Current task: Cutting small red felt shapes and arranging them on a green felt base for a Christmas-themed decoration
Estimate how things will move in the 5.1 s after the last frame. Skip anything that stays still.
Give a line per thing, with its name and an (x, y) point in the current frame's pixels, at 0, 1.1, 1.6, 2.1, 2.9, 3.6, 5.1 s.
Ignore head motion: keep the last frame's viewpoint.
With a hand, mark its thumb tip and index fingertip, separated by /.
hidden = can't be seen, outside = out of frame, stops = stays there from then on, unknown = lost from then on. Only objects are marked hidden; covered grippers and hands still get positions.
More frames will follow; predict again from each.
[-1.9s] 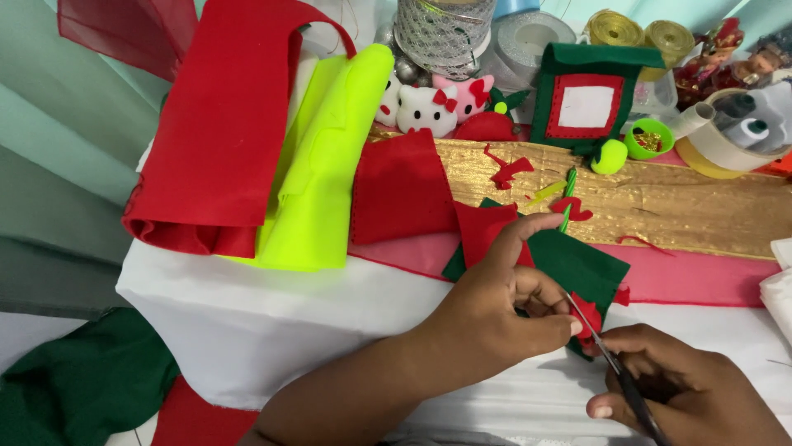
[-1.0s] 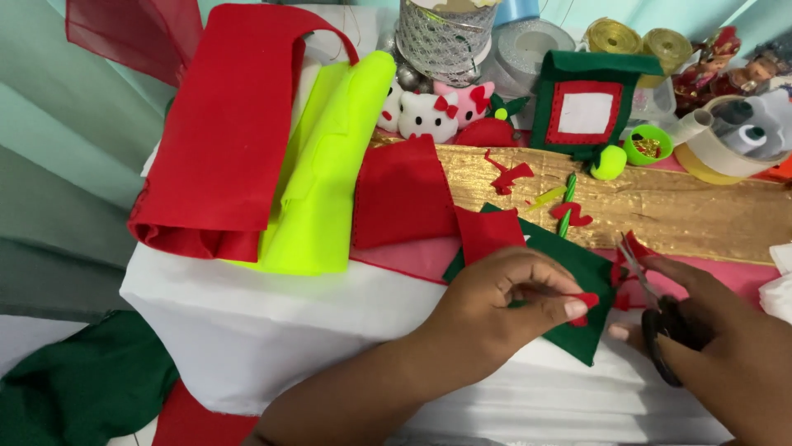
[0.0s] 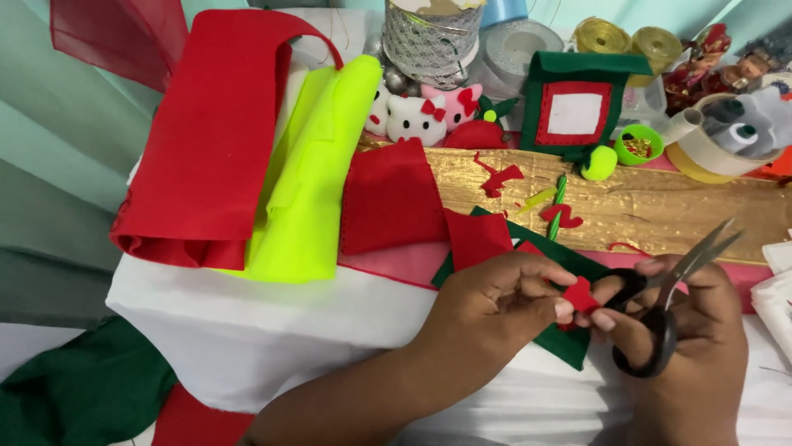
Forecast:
black-handled scissors: (662, 301) (646, 299) (648, 308) (653, 313) (573, 332) stops
small red felt heart: (579, 296) (582, 309) (575, 314) (580, 314) (554, 271) (555, 272) (544, 283)
left hand: (563, 306)/(571, 284) (569, 315)/(580, 303) (569, 326)/(572, 281) (574, 316)/(574, 278) (543, 275)/(528, 245) (548, 279)/(531, 249) (539, 284)/(519, 234)
right hand: (594, 316)/(644, 274) (583, 312)/(639, 268) (585, 323)/(636, 284) (587, 323)/(640, 291) (532, 369)/(558, 309) (537, 367)/(564, 311) (530, 364)/(559, 312)

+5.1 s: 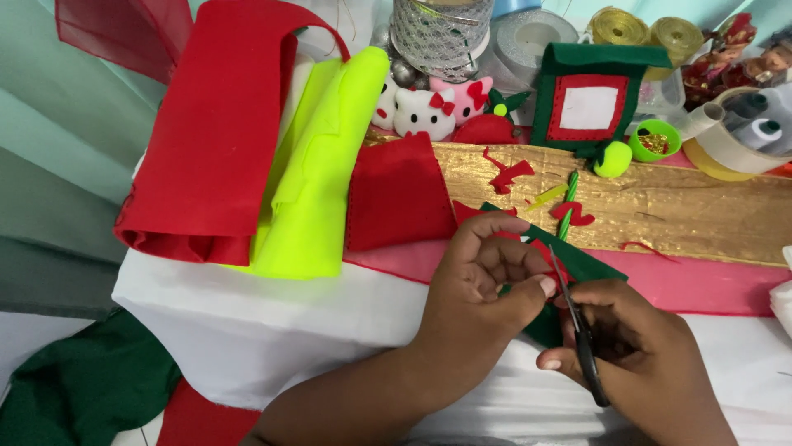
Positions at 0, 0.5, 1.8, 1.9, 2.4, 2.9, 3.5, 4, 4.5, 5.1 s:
black-handled scissors: (579, 331) (579, 340) (576, 338) (576, 337) (595, 348) (616, 341) (605, 356) (599, 351) (599, 349) (610, 354)
small red felt heart: (554, 282) (557, 288) (557, 292) (554, 292) (557, 290) (558, 285) (560, 289) (561, 290) (565, 292) (569, 303)
left hand: (550, 284)/(529, 232) (550, 290)/(529, 230) (552, 295)/(533, 227) (546, 294)/(531, 226) (554, 294)/(536, 222) (553, 286)/(531, 219) (559, 298)/(549, 226) (558, 300)/(547, 228) (563, 297)/(544, 223) (564, 305)/(542, 220)
right hand: (538, 364)/(568, 311) (536, 369)/(558, 308) (537, 368)/(559, 307) (535, 371)/(560, 311) (557, 382)/(576, 324) (578, 378)/(597, 322) (563, 393)/(585, 332) (560, 387)/(581, 329) (561, 382)/(582, 328) (573, 392)/(597, 329)

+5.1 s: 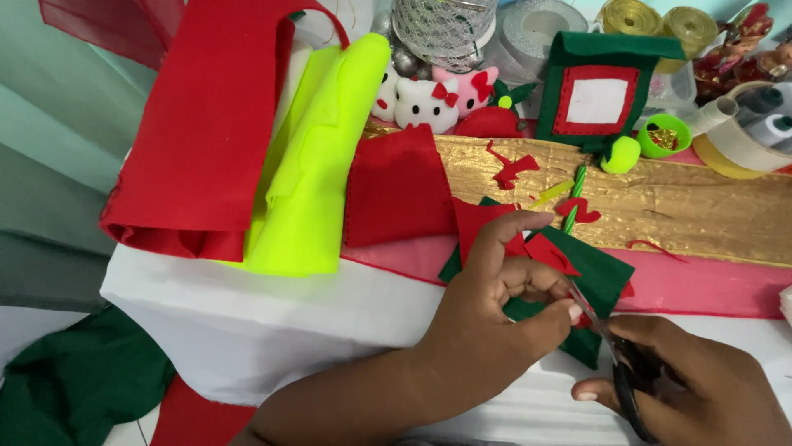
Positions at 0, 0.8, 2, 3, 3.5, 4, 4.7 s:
black-handled scissors: (615, 357) (627, 356) (595, 340) (657, 311) (670, 316) (744, 319) (724, 276)
small red felt heart: (578, 307) (582, 309) (575, 284) (574, 281) (591, 294) (667, 300) (690, 279)
irregular red felt scrap: (549, 254) (549, 254) (549, 254) (549, 254) hidden hidden (576, 308)
left hand: (574, 310)/(551, 219) (582, 314)/(562, 225) (571, 290)/(562, 238) (566, 282)/(566, 270) (580, 296)/(576, 276) (566, 289)/(580, 268) (538, 281)/(568, 261)
right hand: (577, 395)/(602, 331) (590, 389)/(614, 337) (544, 368)/(578, 308) (590, 325)/(634, 285) (601, 318)/(639, 283) (668, 294)/(722, 299) (668, 288)/(725, 229)

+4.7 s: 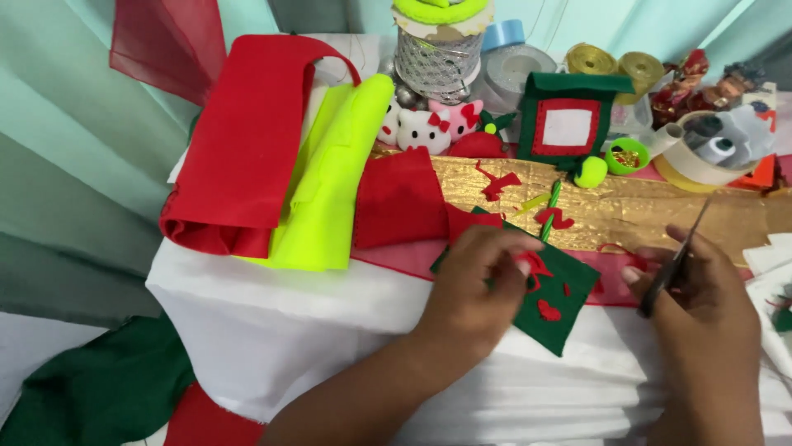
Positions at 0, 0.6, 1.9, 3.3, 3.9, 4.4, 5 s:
black-handled scissors: (672, 264) (648, 283) (587, 285) (600, 328) (594, 320) (585, 314) (581, 312)
irregular red felt scrap: (532, 266) (538, 260) (547, 284) (569, 241) (549, 246) stops
left hand: (516, 266)/(539, 248) (520, 278)/(547, 258) (537, 291)/(552, 239) (578, 252)/(566, 183) (561, 256)/(542, 199) (569, 261)/(548, 197) (565, 261)/(547, 193)
right hand: (628, 275)/(671, 225) (606, 299)/(656, 260) (552, 302)/(589, 255) (561, 355)/(578, 293) (557, 345)/(574, 294) (547, 338)/(570, 295) (541, 339)/(566, 289)

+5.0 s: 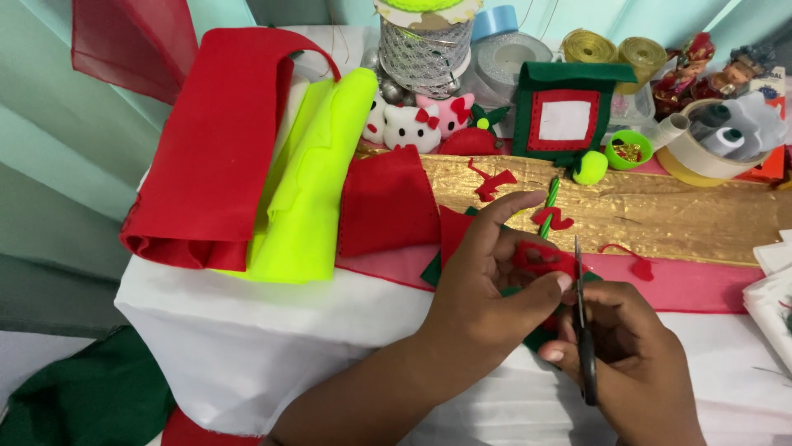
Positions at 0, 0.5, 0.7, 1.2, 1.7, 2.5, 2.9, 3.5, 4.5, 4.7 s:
black-handled scissors: (583, 325) (583, 330) (583, 330) (576, 325) (580, 322) (582, 334) (581, 331) (594, 332) (604, 340) (601, 333)
irregular red felt scrap: (546, 261) (544, 265) (545, 264) (537, 260) (537, 257) (550, 260) (547, 260) (557, 251) (582, 265) (586, 262)
left hand: (565, 277)/(544, 199) (565, 278)/(538, 200) (567, 279)/(538, 200) (563, 274)/(531, 195) (560, 269)/(529, 195) (569, 281)/(532, 197) (569, 280)/(530, 196) (562, 275)/(526, 191) (568, 282)/(535, 196) (583, 291)/(538, 198)
right hand: (540, 354)/(567, 299) (540, 358)/(563, 307) (542, 357)/(565, 305) (535, 355)/(561, 301) (541, 344)/(571, 305) (536, 354)/(562, 313) (538, 354)/(567, 308) (557, 362)/(586, 315) (563, 367)/(585, 328) (558, 354)/(583, 316)

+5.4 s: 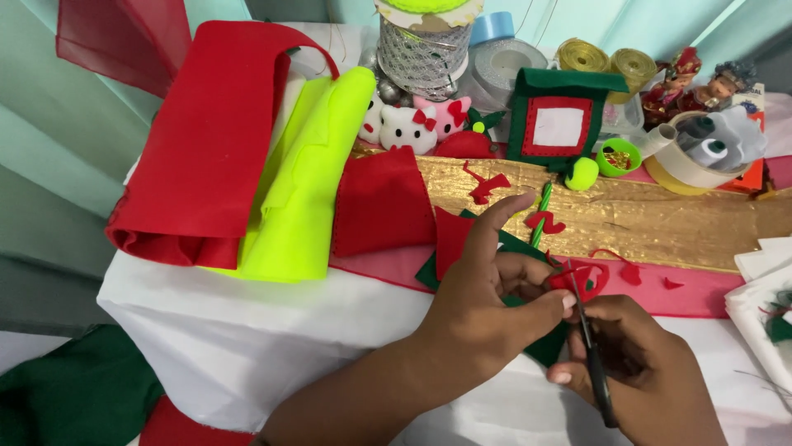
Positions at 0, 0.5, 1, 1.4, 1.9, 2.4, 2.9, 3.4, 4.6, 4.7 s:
black-handled scissors: (589, 347) (605, 356) (612, 359) (609, 358) (610, 354) (630, 339) (655, 314) (655, 291) (665, 319) (659, 314)
irregular red felt scrap: (584, 279) (580, 293) (590, 293) (588, 300) (582, 300) (589, 297) hidden hidden hidden hidden
small red felt heart: hidden hidden hidden hidden hidden (563, 291) (581, 297) (573, 301) (581, 308) (583, 313)
left hand: (570, 299)/(535, 197) (566, 316)/(534, 196) (566, 303)/(535, 196) (565, 314)/(531, 196) (561, 313)/(530, 195) (552, 291)/(559, 231) (569, 299)/(572, 290) (572, 306)/(574, 257) (579, 308)/(583, 283) (580, 315)/(588, 283)
right hand: (548, 373)/(571, 323) (575, 394)/(588, 340) (585, 400)/(585, 346) (581, 398)/(581, 343) (583, 395)/(584, 343) (592, 365)/(608, 320) (579, 315)/(631, 280) (593, 299)/(624, 279) (591, 313)/(641, 292) (590, 317)/(641, 287)

